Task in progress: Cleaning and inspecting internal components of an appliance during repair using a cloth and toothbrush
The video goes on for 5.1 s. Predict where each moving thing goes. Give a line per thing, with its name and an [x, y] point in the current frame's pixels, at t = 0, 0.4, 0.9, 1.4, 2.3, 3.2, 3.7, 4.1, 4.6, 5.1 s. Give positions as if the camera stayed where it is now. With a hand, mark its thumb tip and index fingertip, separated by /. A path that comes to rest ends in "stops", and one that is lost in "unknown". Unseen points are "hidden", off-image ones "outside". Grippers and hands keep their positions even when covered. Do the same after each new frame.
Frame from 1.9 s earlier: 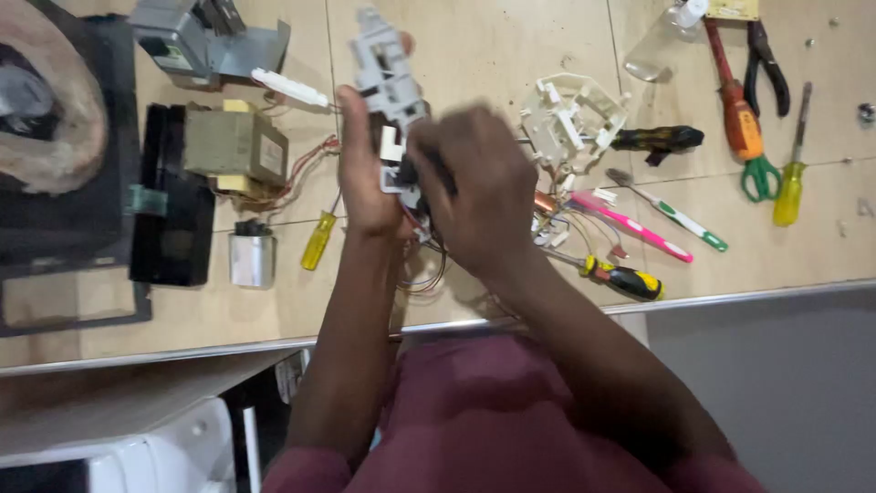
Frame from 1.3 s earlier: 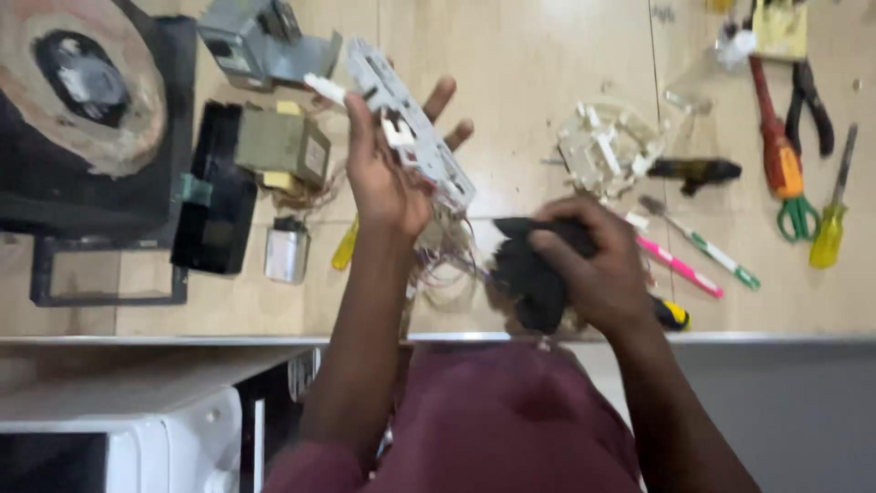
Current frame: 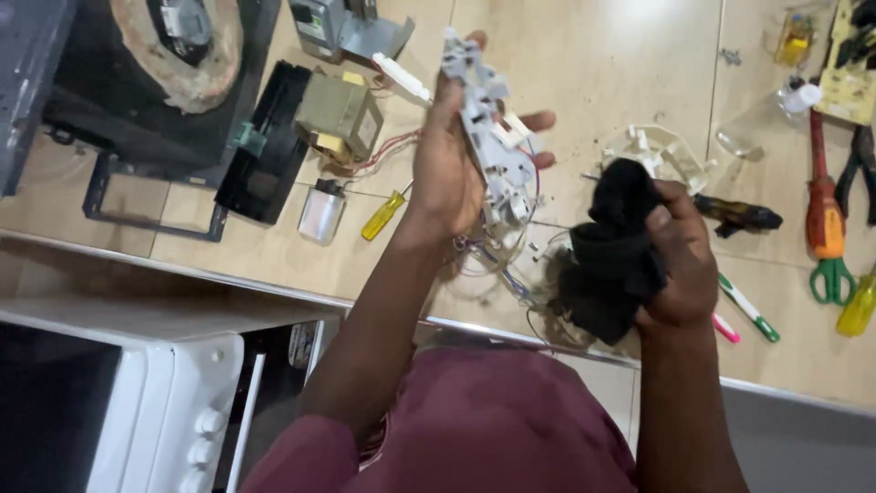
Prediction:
grey plastic latch bracket: [486, 130] [536, 95] [510, 113] [507, 136] [516, 128] [514, 122] [503, 146] [503, 165] [542, 182] [553, 201]
black cloth: [609, 253] [537, 188] [535, 244] [528, 210] [524, 183] [529, 195] [527, 285] [568, 267] [593, 182] [578, 210]
wire harness with black connector: [500, 267] [532, 279] [536, 281] [541, 283] hidden hidden hidden hidden [527, 289] [542, 311]
left hand: [447, 77]/[479, 37] [508, 89]/[515, 71] [480, 122]/[515, 69] [470, 120]/[518, 76] [486, 129]/[520, 92] [486, 159]/[515, 113] [477, 167]/[507, 128] [465, 167]/[502, 112] [537, 177]/[549, 131] [538, 182]/[565, 128]
right hand: [658, 212]/[653, 188] [551, 151]/[547, 134] [518, 207]/[504, 163] [550, 228]/[527, 175] [509, 215]/[528, 182] [539, 200]/[532, 152] [548, 243]/[519, 203] [571, 239]/[557, 202] [590, 219]/[569, 157] [571, 236]/[569, 158]

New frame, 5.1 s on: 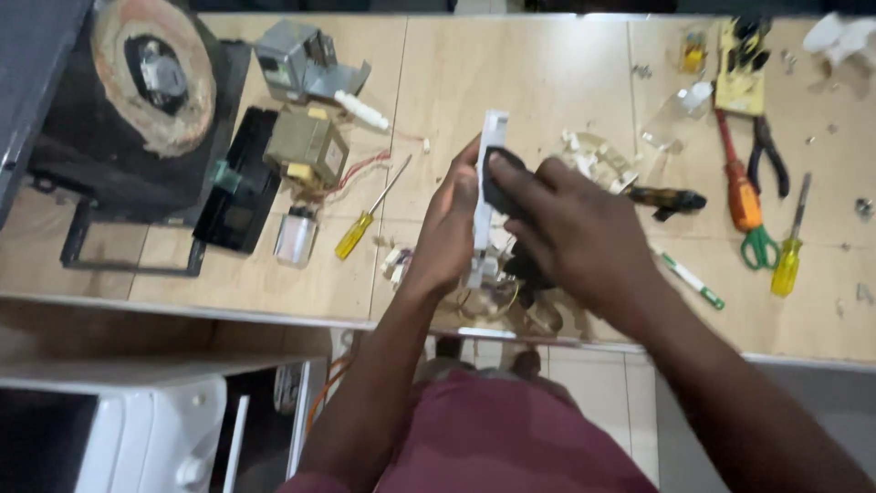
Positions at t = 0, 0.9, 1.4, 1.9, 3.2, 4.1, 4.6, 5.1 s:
grey plastic latch bracket: [486, 192] [460, 179] [468, 182] [478, 185] [467, 182] [452, 180] [448, 192] [459, 197]
black cloth: [509, 199] [568, 279] [546, 235] [507, 258] [505, 236] [512, 266] [541, 276] [518, 272]
wire harness with black connector: [490, 288] [493, 289] [488, 289] [494, 293] [494, 293] [475, 294] [474, 299] [483, 301]
left hand: [465, 171]/[492, 135] [422, 135]/[483, 117] [431, 138]/[487, 128] [446, 154]/[506, 157] [430, 138]/[488, 140] [407, 131]/[469, 128] [399, 144]/[461, 143] [412, 144]/[471, 147]
right hand: [508, 221]/[495, 156] [589, 245]/[571, 202] [581, 232]/[551, 170] [511, 244]/[489, 232] [512, 242]/[491, 205] [522, 260]/[502, 228] [564, 249]/[546, 237] [523, 273]/[518, 258]

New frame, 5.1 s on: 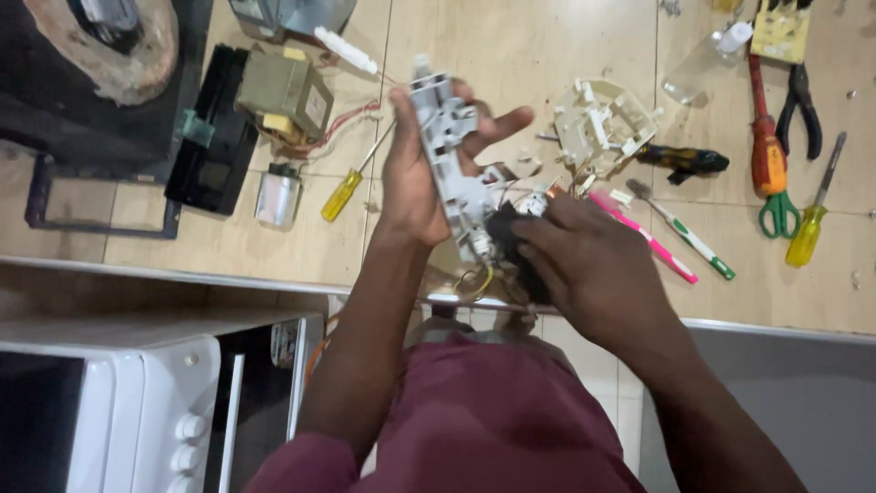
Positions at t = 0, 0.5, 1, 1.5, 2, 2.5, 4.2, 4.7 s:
grey plastic latch bracket: [452, 162] [439, 154] [427, 125] [410, 113] [411, 121] [445, 125] [334, 64] [460, 77]
black cloth: [516, 246] [527, 272] [488, 212] [490, 213] [535, 258] [528, 223] hidden hidden
wire harness with black connector: [476, 281] [466, 280] [456, 262] [467, 243] [470, 235] [471, 241] [439, 241] [472, 243]
left hand: [397, 96]/[467, 100] [380, 88]/[442, 88] [361, 73]/[435, 62] [346, 63]/[398, 43] [352, 73]/[384, 49] [380, 75]/[426, 52] [325, 81]/[355, 63] [419, 57]/[461, 22]
right hand: [522, 248]/[518, 231] [536, 254]/[514, 240] [497, 231]/[480, 200] [516, 233]/[498, 191] [530, 225]/[529, 214] [530, 193]/[555, 190] unknown

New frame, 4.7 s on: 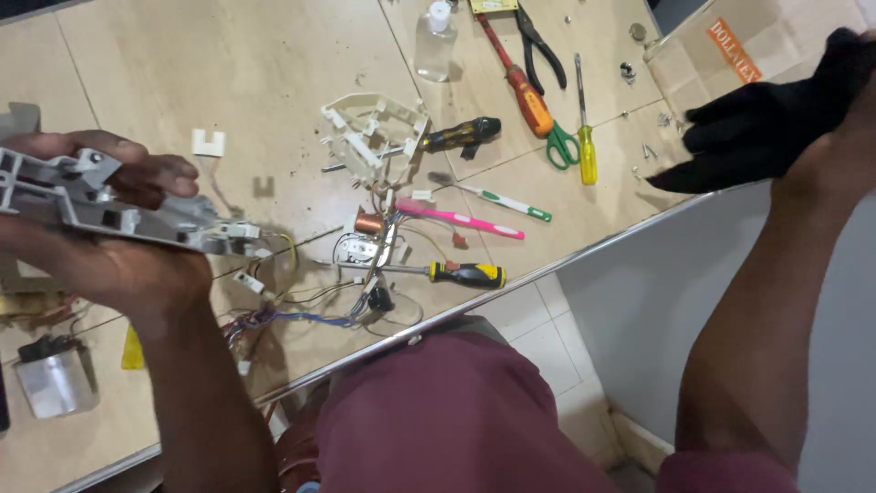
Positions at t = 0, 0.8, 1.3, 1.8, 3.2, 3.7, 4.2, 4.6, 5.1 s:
grey plastic latch bracket: [103, 208] [110, 223] [124, 217] [76, 209] [185, 118] [182, 128] [169, 132] [186, 122] [134, 84]
black cloth: hidden [563, 211] [568, 196] [554, 170] stops
cream plastic housing: [374, 140] [374, 140] [374, 140] [374, 140] [359, 138] [413, 124] [408, 118] [350, 102] [292, 30]
pink toothbrush: [460, 219] [460, 219] [460, 219] [460, 219] [460, 219] [460, 219] [460, 219] [438, 198] [404, 167]
wire harness with black connector: [301, 315] [301, 315] [301, 315] [301, 315] [301, 315] [301, 315] [301, 315] [290, 316] [266, 283]
small motor with copper coil: [363, 241] [363, 241] [363, 241] [363, 241] [363, 241] [375, 228] [365, 229] [347, 228] [314, 159]
left hand: [2, 227]/[62, 146] [49, 186]/[77, 179] [53, 190]/[82, 150] outside/[55, 156] [206, 51]/[216, 63] [195, 79]/[178, 65] [298, 201]/[253, 167] [228, 141]/[166, 122] [175, 129]/[124, 104]

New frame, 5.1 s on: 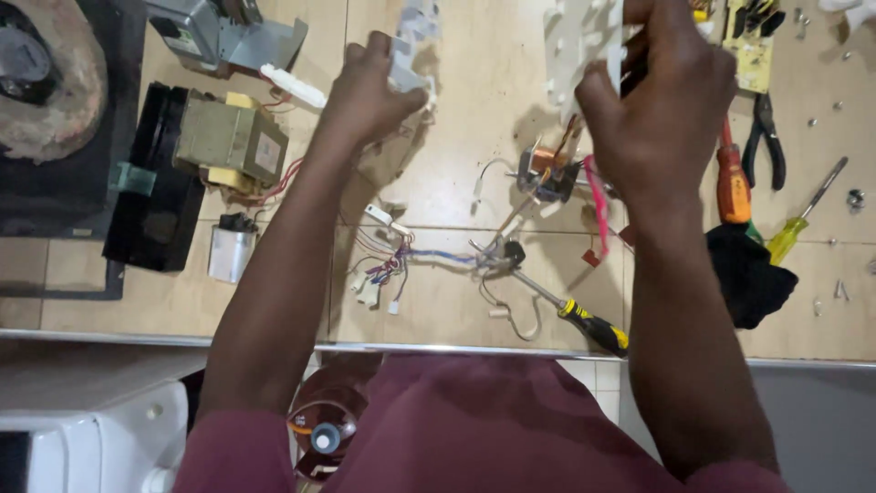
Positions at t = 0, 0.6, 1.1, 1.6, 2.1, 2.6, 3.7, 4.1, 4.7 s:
grey plastic latch bracket: [415, 48] outside outside outside outside hidden [516, 8] stops
black cloth: [750, 277] [750, 277] [750, 277] [750, 277] [750, 277] [750, 277] [750, 277] [750, 277] [676, 183]
cream plastic housing: [586, 55] [590, 11] outside [623, 9] stops
pink toothbrush: [598, 205] [577, 125] [584, 121] [588, 115] [610, 117] [848, 188] [828, 233] [824, 233] [808, 223]
wire harness with black connector: [438, 256] [450, 165] [472, 147] [475, 132] [491, 136] [491, 136] [476, 138] [568, 116] [570, 144]
small motor with copper coil: [547, 174] [545, 63] [544, 74] [550, 61] stops
left hand: [422, 94]/[394, 59] [393, 33]/outside [407, 10]/outside outside outside outside [565, 150]/[573, 99] [554, 134]/[570, 81] [584, 179]/[586, 116]
right hand: [597, 64]/[620, 46] outside outside [591, 58]/[614, 44] [597, 145]/[617, 100] [839, 247]/[842, 228] [813, 275]/[836, 251] [793, 268]/[817, 253] [677, 171]/[687, 150]

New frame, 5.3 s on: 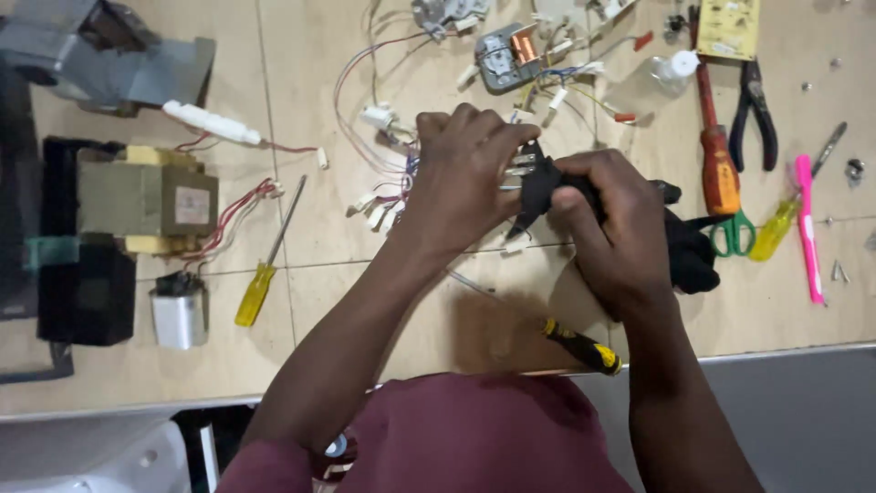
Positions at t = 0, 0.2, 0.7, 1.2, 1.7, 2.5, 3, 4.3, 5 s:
black cloth: [643, 226] [659, 224] [643, 218] [613, 232] [617, 225] [662, 244] [669, 253] [714, 276] [726, 279]
wire harness with black connector: [520, 164] [533, 168] [527, 160] [524, 164] [530, 164] [541, 172] [543, 179] [424, 130] [438, 149]
left hand: [533, 202]/[536, 137] [546, 209]/[552, 141] [543, 208]/[548, 136] [535, 210]/[538, 136] [545, 212]/[546, 130] [537, 206]/[557, 142] [539, 211]/[561, 147] [412, 6]/[454, 21] [417, 226]/[303, 137]
right hand: [543, 198]/[561, 176] [565, 145]/[590, 147] [548, 169]/[561, 160] [551, 169]/[560, 163] [589, 189]/[600, 179] [567, 165]/[565, 164] [571, 160]/[572, 160] [851, 263]/[838, 245] [495, 152]/[489, 91]

